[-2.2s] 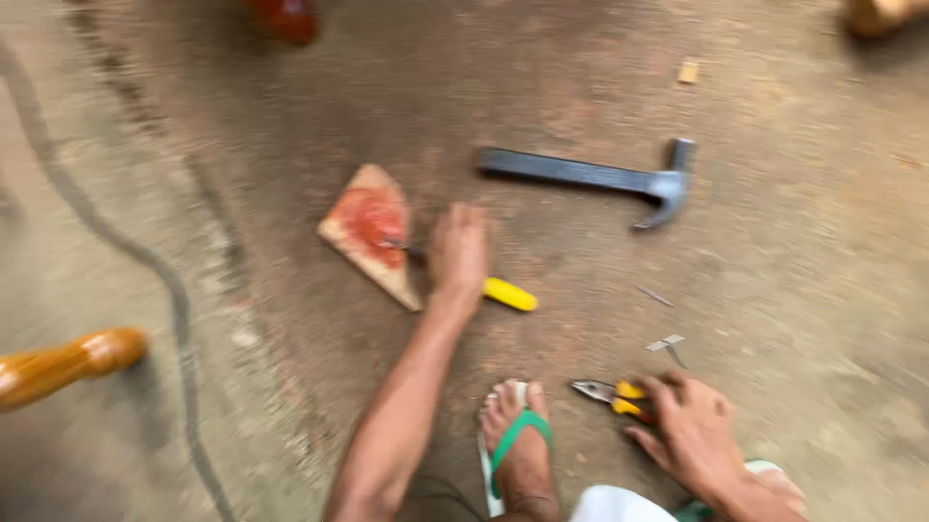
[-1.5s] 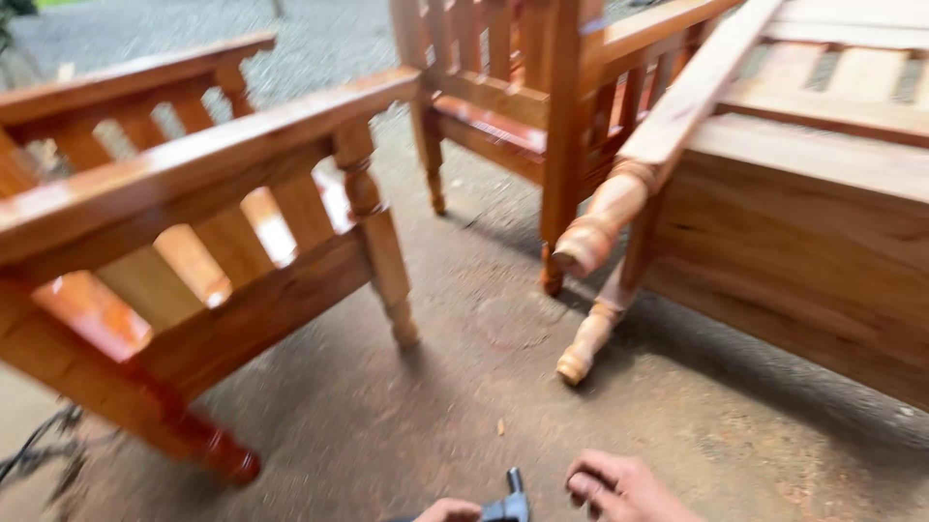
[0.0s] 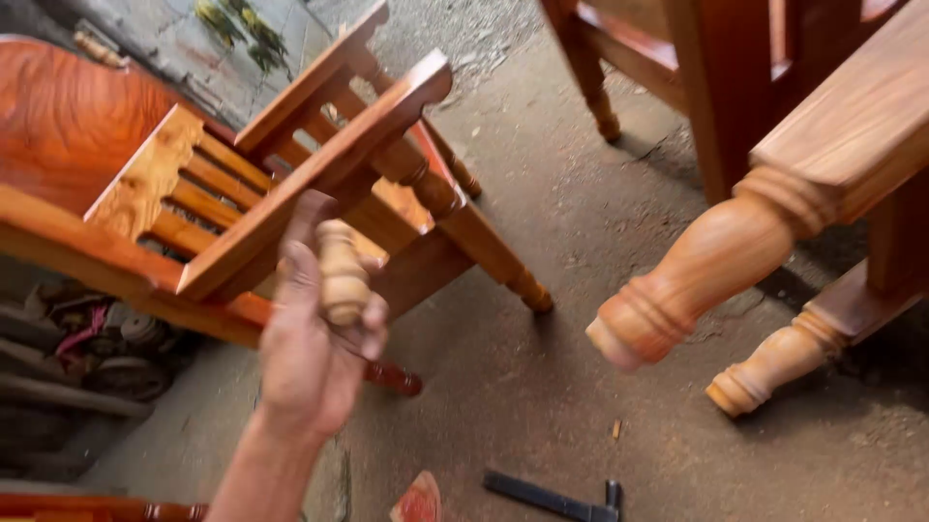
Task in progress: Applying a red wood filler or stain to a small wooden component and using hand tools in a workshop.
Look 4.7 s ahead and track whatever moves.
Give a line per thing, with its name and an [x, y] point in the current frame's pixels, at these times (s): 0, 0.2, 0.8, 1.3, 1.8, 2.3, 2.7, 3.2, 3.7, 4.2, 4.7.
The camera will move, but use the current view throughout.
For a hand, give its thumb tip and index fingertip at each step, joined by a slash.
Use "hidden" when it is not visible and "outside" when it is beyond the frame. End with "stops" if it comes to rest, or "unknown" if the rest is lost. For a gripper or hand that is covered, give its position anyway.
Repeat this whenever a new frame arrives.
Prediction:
small turned wooden piece: [341, 273] [410, 478] outside outside outside outside outside outside outside outside outside
black claw hammer: [563, 505] [563, 505] [563, 505] [563, 505] [563, 505] [563, 505] [563, 505] [578, 460] outside outside outside
left hand: [278, 248]/[297, 210] [414, 449]/[440, 415] outside outside outside outside/[557, 520] outside outside outside outside outside

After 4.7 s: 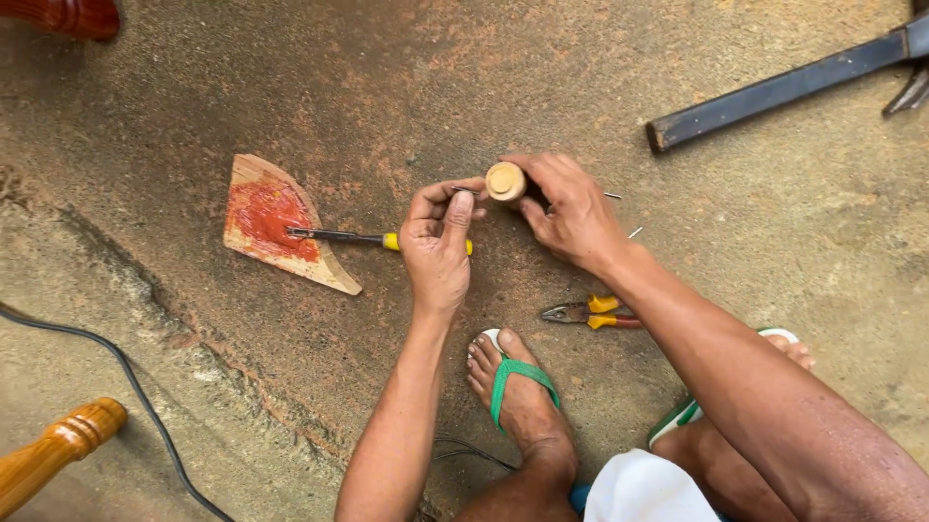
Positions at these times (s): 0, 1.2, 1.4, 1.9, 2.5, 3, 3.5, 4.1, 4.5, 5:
small turned wooden piece: [505, 183] [497, 129] [499, 125] [493, 130] [487, 140] [487, 142] [488, 138] [486, 138] [481, 133] [424, 135]
black claw hammer: [813, 78] [813, 78] [813, 78] [813, 78] [813, 78] [813, 78] [813, 78] [813, 78] [813, 78] [807, 113]
small metal nail: [470, 190] [469, 141] [480, 144] [481, 149] [475, 152] [470, 155] [479, 155] stops
left hand: [467, 195]/[467, 186] [462, 150]/[459, 137] [476, 146]/[471, 135] [475, 152]/[473, 141] [431, 177]/[432, 159] [467, 161]/[462, 149] [475, 158]/[472, 146] stops
right hand: [519, 205]/[505, 159] [501, 161]/[495, 121] [498, 159]/[493, 120] [497, 163]/[490, 125] [497, 173]/[490, 131] [497, 171]/[491, 131] [495, 168]/[490, 128] [497, 169]/[490, 128] [500, 166]/[490, 124] [724, 150]/[771, 167]

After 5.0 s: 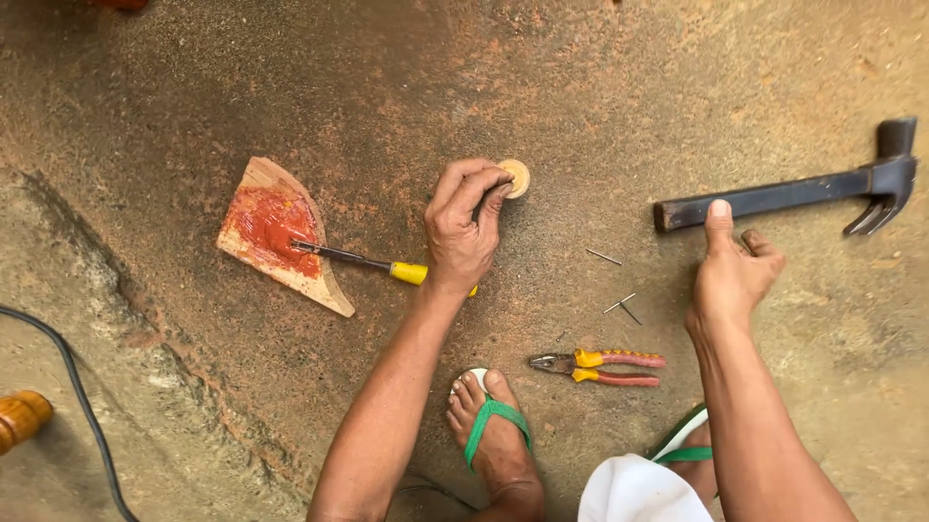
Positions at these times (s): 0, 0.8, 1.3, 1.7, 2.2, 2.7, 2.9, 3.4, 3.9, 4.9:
small turned wooden piece: [512, 178] [525, 184] [523, 197] [526, 200] [529, 193] [529, 181] [528, 184] [521, 188] stops
black claw hammer: [798, 193] [679, 251] [609, 270] [608, 271] [677, 237] [679, 230] [664, 236] [617, 274] stops
left hand: [509, 186]/[507, 172] [520, 192]/[521, 177] [524, 194]/[522, 176] [524, 195]/[524, 180] [533, 201]/[540, 177] [540, 201]/[536, 167] [540, 203]/[536, 171] [540, 205]/[531, 172] stops
right hand: [715, 208]/[748, 228] [695, 350]/[714, 346] [631, 349]/[656, 343] [638, 345]/[663, 346] [676, 320]/[691, 331] [688, 306]/[710, 315] [672, 317]/[691, 318] [644, 349]/[666, 342] [646, 355]/[667, 347] [647, 355]/[673, 348]

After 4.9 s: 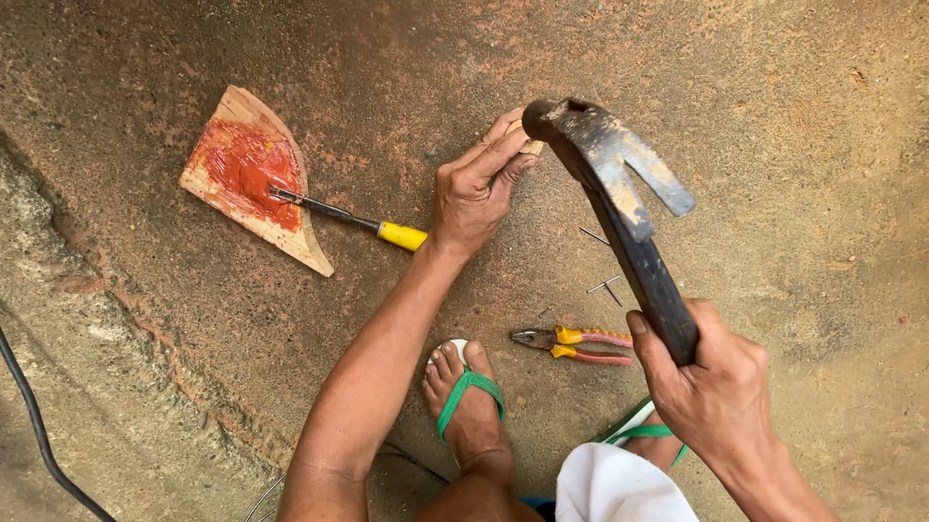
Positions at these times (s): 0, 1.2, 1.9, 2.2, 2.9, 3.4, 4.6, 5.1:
black claw hammer: [630, 239] [613, 236] [607, 234] [607, 234] [606, 238] [645, 205] hidden hidden
left hand: [533, 159]/[535, 120] [531, 157]/[533, 123] [530, 163]/[533, 127] [530, 159]/[532, 123] [526, 159]/[528, 124] [524, 163]/[502, 109] [547, 238]/[542, 220] [551, 285]/[536, 275]
right hand: [635, 318]/[658, 313] [627, 321]/[653, 320] [627, 312]/[646, 312] [623, 309]/[648, 316] [617, 315]/[640, 317] [651, 280]/[672, 285] unknown

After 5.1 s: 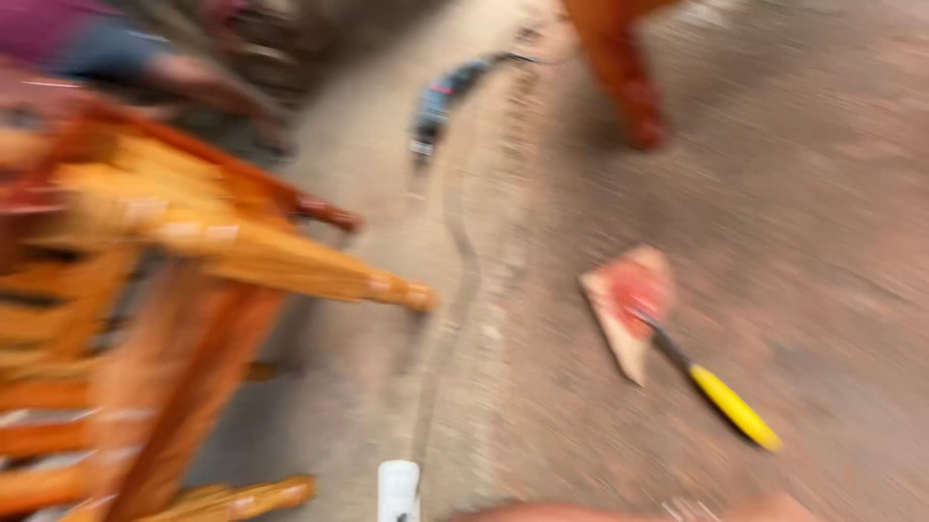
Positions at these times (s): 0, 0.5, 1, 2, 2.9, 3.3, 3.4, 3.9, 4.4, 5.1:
small turned wooden piece: hidden [868, 517] outside outside outside outside [851, 494] [869, 409] [860, 424] [872, 417]
small metal nail: hidden [851, 494] outside outside outside outside hidden hidden hidden hidden
left hand: [777, 504]/[762, 493] [845, 499]/[862, 475] outside/[876, 518] outside outside outside outside/[908, 464] [912, 417]/[906, 409] [908, 411]/[897, 414] outside/[897, 403]
right hand: [854, 452]/[854, 412] outside/[831, 491] outside/[812, 479] outside outside [812, 521]/[854, 510] outside/[921, 474] outside outside outside

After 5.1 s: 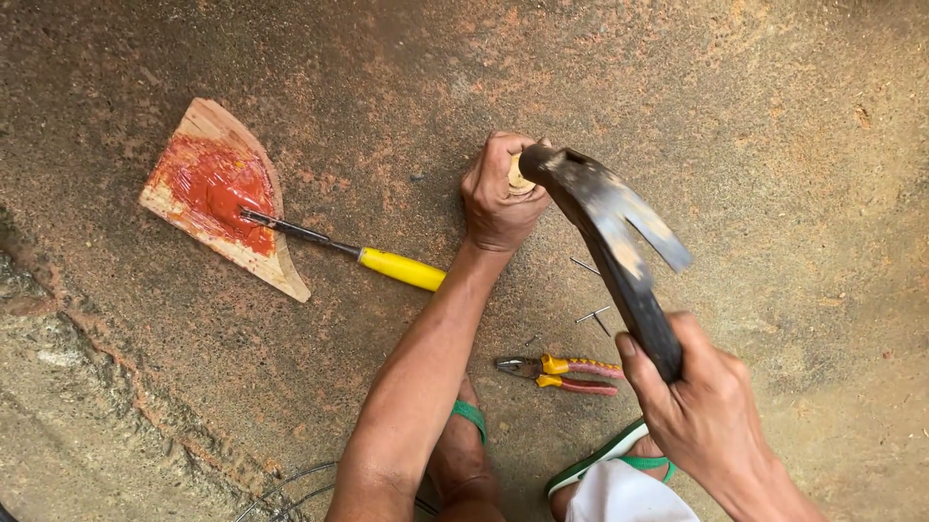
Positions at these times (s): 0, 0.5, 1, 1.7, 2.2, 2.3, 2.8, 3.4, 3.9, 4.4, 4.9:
small turned wooden piece: [518, 173] [520, 182] [521, 185] [214, 306] [287, 299] [336, 311] [312, 263] [334, 293] [332, 290] [340, 340] [427, 382]
black claw hammer: [617, 268] [638, 290] [608, 272] [666, 188] stops
yellow-handled chisel: [361, 255] [361, 255] [361, 255] [361, 255] [345, 274] [395, 284] [453, 324] [483, 333] [498, 352] [514, 347] [590, 400]
wood scrap with red filler: [221, 190] [221, 190] [221, 190] [221, 190] [221, 190] [221, 190] [371, 226] [399, 246] stops
left hand: [561, 151]/[530, 146] [559, 151]/[533, 152] [559, 162]/[531, 163] [251, 273]/[182, 281] [307, 281]/[277, 282] [358, 289]/[324, 293] [327, 251]/[323, 247] [368, 291]/[326, 252] [372, 286]/[331, 242] [357, 325]/[338, 293] [468, 444]/[438, 320]
right hand: [624, 347]/[644, 342] [628, 361]/[639, 349] [626, 345]/[645, 339] [412, 278]/[427, 235] [355, 270]/[347, 248] [403, 277]/[397, 261] [456, 317]/[445, 289] [473, 322]/[460, 295] [489, 336]/[477, 314] [507, 313]/[489, 286] [593, 404]/[571, 356]

